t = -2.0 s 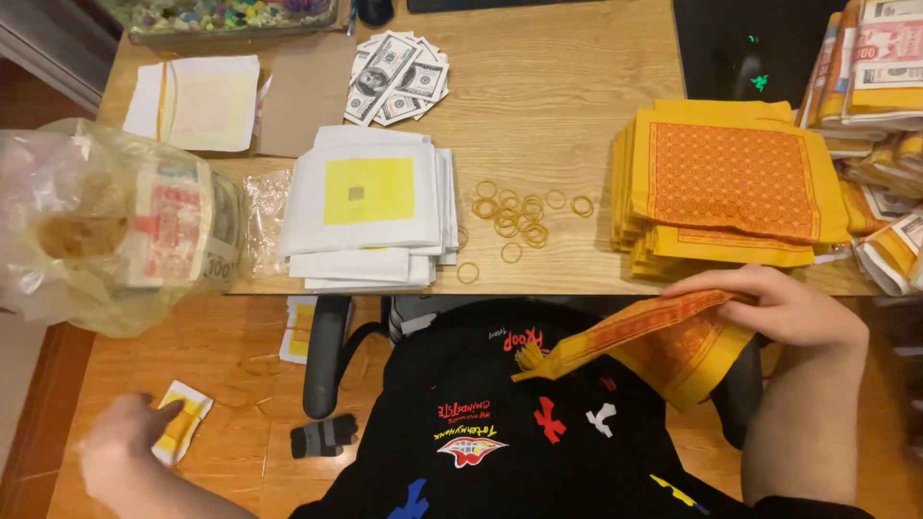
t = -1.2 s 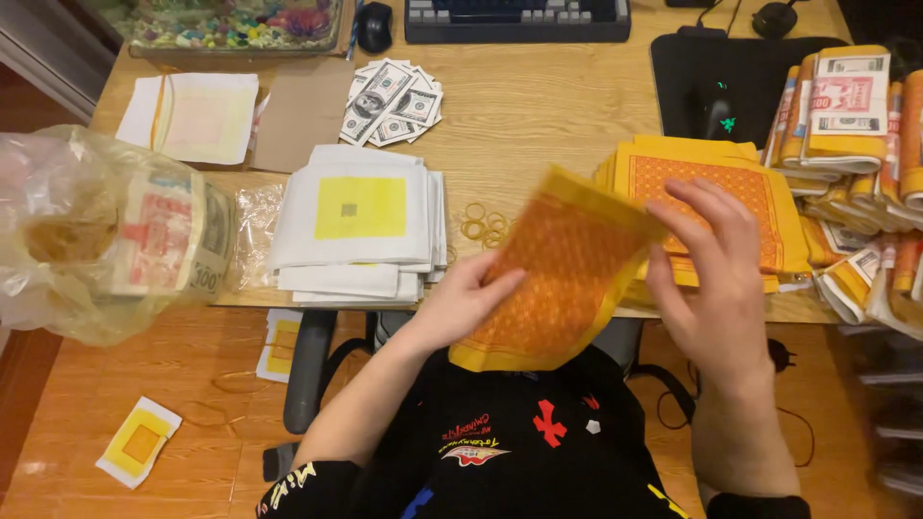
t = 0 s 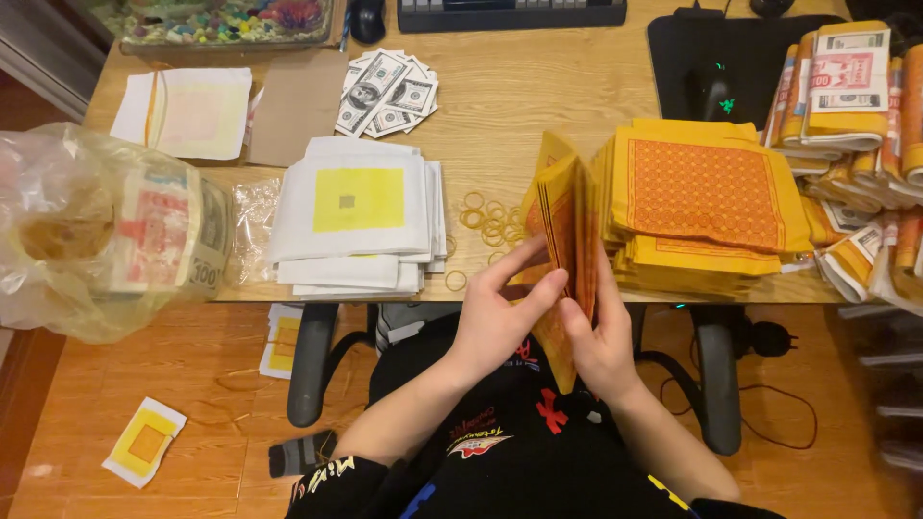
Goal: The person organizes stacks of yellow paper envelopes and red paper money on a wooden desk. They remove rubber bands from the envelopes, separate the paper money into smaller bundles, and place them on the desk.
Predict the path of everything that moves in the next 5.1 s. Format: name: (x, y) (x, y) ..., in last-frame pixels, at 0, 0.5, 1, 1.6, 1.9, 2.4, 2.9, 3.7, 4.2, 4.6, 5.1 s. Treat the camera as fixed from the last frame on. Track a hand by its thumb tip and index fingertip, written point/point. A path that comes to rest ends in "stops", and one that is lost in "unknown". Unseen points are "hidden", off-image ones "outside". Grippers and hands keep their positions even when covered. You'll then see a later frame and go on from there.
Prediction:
left hand: (567, 275)/(549, 231) (563, 274)/(547, 234) (564, 276)/(545, 240) (569, 279)/(547, 242) (565, 280)/(548, 243) (563, 277)/(554, 244) (554, 274)/(550, 251) (572, 286)/(559, 255) stops

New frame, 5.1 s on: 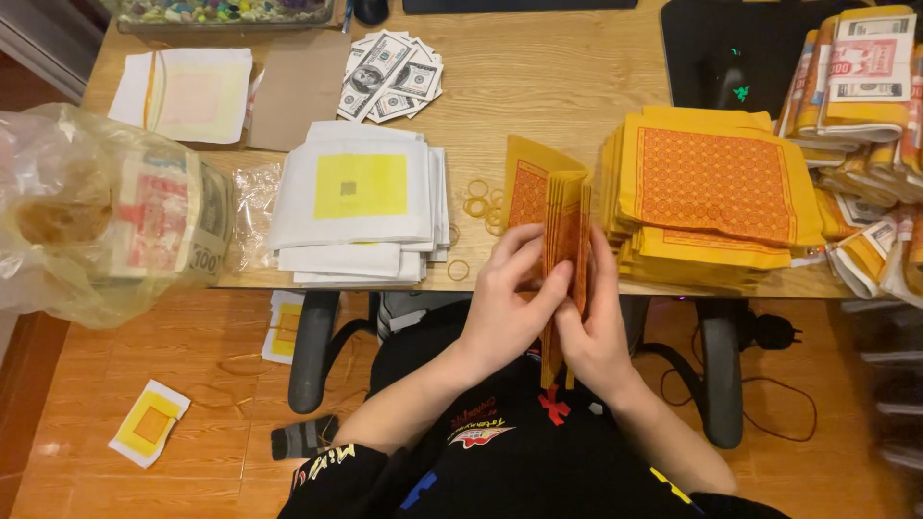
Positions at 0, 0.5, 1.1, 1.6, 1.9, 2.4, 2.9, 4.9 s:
sheaf of yellow envelopes with red pattern: (557, 235) (491, 219) (580, 105) (767, 167) (750, 180) (724, 181) (728, 181) (705, 182)
thin sheaf of yellow envelopes with red pattern: (584, 245) (744, 140) (705, 250) stops
translucent yellow plastic bag: (113, 213) (113, 213) (113, 213) (113, 213) (113, 213) (113, 213) (113, 213) (74, 215)
left hand: (568, 268)/(564, 243) (456, 210)/(467, 219) (558, 200)/(566, 166) (663, 199)/(685, 196) (671, 208)/(677, 192) (649, 190)/(620, 152) (659, 206)/(645, 160) (150, 229)/(144, 228)
right hand: (565, 294)/(595, 227) (806, 143)/(810, 106) (811, 125)/(793, 112) (829, 170)/(832, 144) (816, 162)/(833, 128) (799, 159)/(795, 135) (802, 145)/(824, 114) unknown

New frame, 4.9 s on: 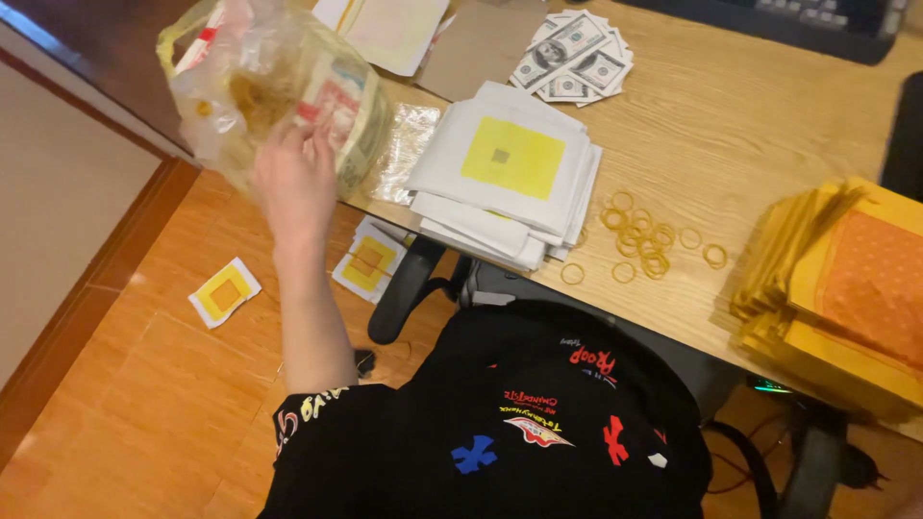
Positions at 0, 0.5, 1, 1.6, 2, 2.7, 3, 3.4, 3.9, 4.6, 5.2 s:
translucent yellow plastic bag: (274, 98) (279, 102) (268, 95) (266, 94) stops
bundle of red paper money: hidden hidden hidden hidden hidden (297, 81) (273, 75) (303, 88) (307, 95) (311, 99) (279, 76)
left hand: (324, 132)/(317, 129) (297, 127)/(289, 115) (308, 128)/(297, 117) (316, 110)/(299, 109) (320, 116)/(316, 118) (291, 73)/(276, 37) (239, 79)/(205, 28) (294, 73)/(263, 51) (285, 77)/(278, 80) (279, 82)/(277, 84) (272, 48)/(269, 80)

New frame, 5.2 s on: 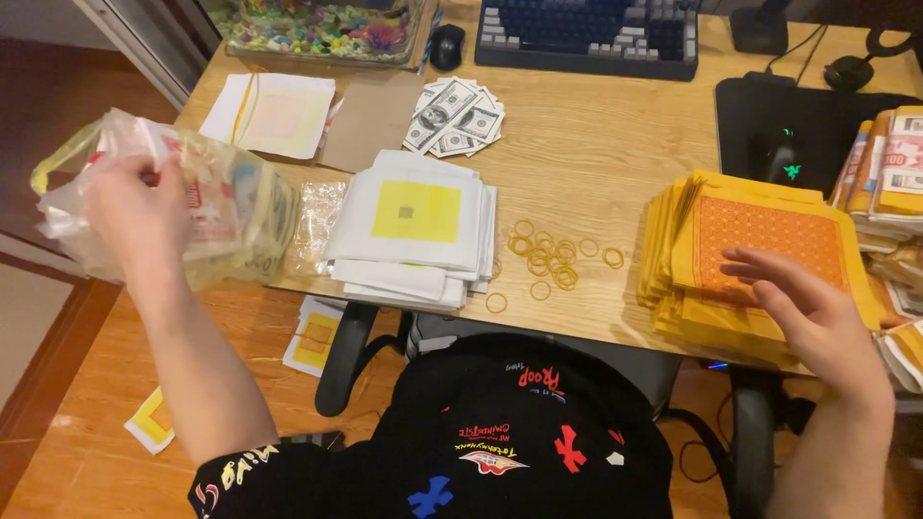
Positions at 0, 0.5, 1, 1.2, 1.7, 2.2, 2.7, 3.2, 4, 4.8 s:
translucent yellow plastic bag: (166, 199) (232, 206) stops
bundle of red paper money: (180, 185) (218, 133) (613, 288) (600, 291) (601, 291) (610, 265) (607, 249) (606, 258) (570, 253) (505, 212)
bundle of red paper money: hidden hidden hidden hidden hidden hidden hidden (637, 279) (635, 281) (664, 258)
left hand: (170, 161)/(171, 190) (210, 206)/(198, 205) (606, 303)/(611, 277) (599, 277)/(594, 246) (598, 269)/(600, 248) (604, 281)/(614, 262) (619, 296)/(636, 279) (608, 276)/(616, 228) (575, 253)/(586, 238) (478, 203)/(470, 180)
right hand: (755, 285)/(731, 257) (707, 308)/(686, 276) (600, 328)/(632, 259) (578, 329)/(613, 263) (587, 331)/(616, 265) (583, 329)/(620, 258) (632, 312)/(642, 268) (607, 302)/(617, 277) (631, 274)/(630, 258) (690, 277)/(704, 254)

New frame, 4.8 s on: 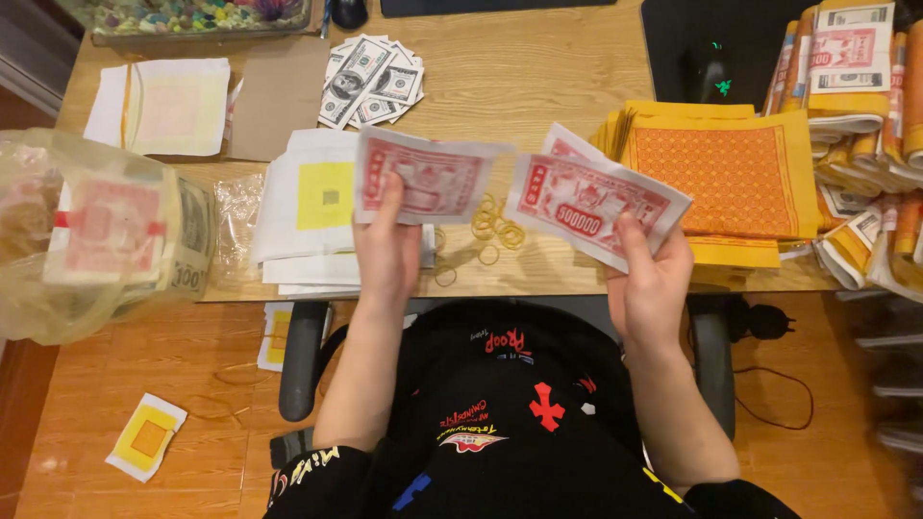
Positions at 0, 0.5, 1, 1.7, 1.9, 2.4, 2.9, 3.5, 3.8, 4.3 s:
bundle of red paper money: (427, 179) (405, 183) (512, 219) (519, 250) (518, 252) (515, 248) (523, 258) (518, 229) (517, 244) (502, 262)
bundle of red paper money: (596, 202) (548, 198) (541, 201) stops
small silver and red tool: hidden hidden hidden hidden hidden (796, 253) (666, 276) (509, 258) (512, 283) (498, 287)
left hand: (395, 174)/(384, 150) (384, 172)/(367, 156) (509, 214)/(495, 184) (498, 233)/(548, 210) (500, 232)/(549, 210) (499, 232)/(545, 209) (519, 242)/(556, 224) (478, 213)/(535, 194) (497, 215)/(552, 217) (484, 217)/(543, 226)
right hand: (626, 216)/(637, 190) (541, 245)/(523, 218) (533, 268)/(531, 237) (798, 246)/(804, 223) (813, 258)/(813, 242) (796, 257)/(810, 264) (652, 305)/(645, 279) (510, 279)/(511, 262) (519, 300)/(502, 272) (514, 291)/(505, 283)

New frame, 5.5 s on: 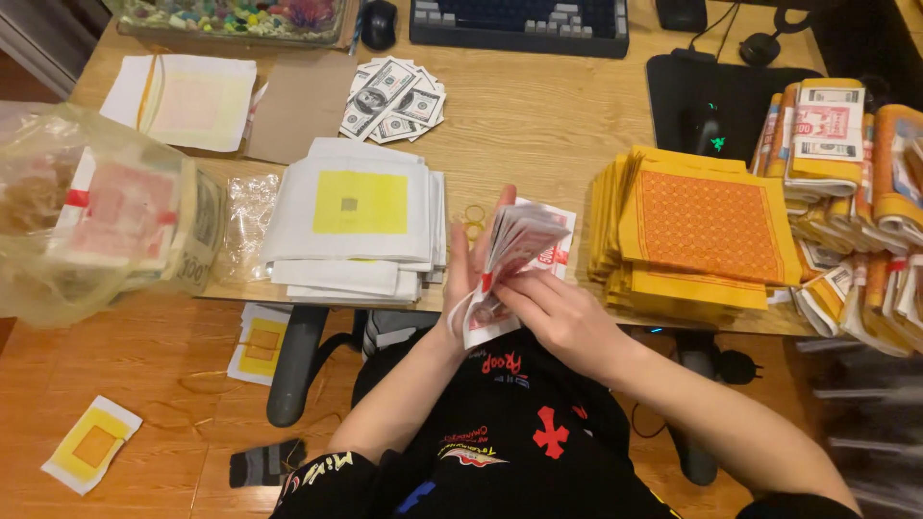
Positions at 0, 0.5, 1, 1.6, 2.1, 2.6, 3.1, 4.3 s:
bundle of red paper money: (508, 271) (494, 265) (500, 262) (506, 275) (503, 254) (508, 266) (545, 264) (519, 303)
small silver and red tool: (490, 304) (492, 302) (484, 279) (489, 275) (493, 271) (511, 256) (556, 257) (525, 289)
left hand: (450, 230)/(504, 194) (471, 220)/(520, 207) (457, 231)/(515, 218) (472, 225)/(553, 209) (457, 235)/(529, 220) (480, 238)/(514, 213) (528, 270)/(530, 275) (498, 228)/(534, 206)
right hand: (510, 302)/(496, 290) (511, 294)/(500, 286) (502, 283)/(498, 274) (523, 293)/(511, 286) (496, 290)/(497, 272) (507, 275)/(519, 253) (555, 266)/(558, 241) (532, 296)/(521, 280)

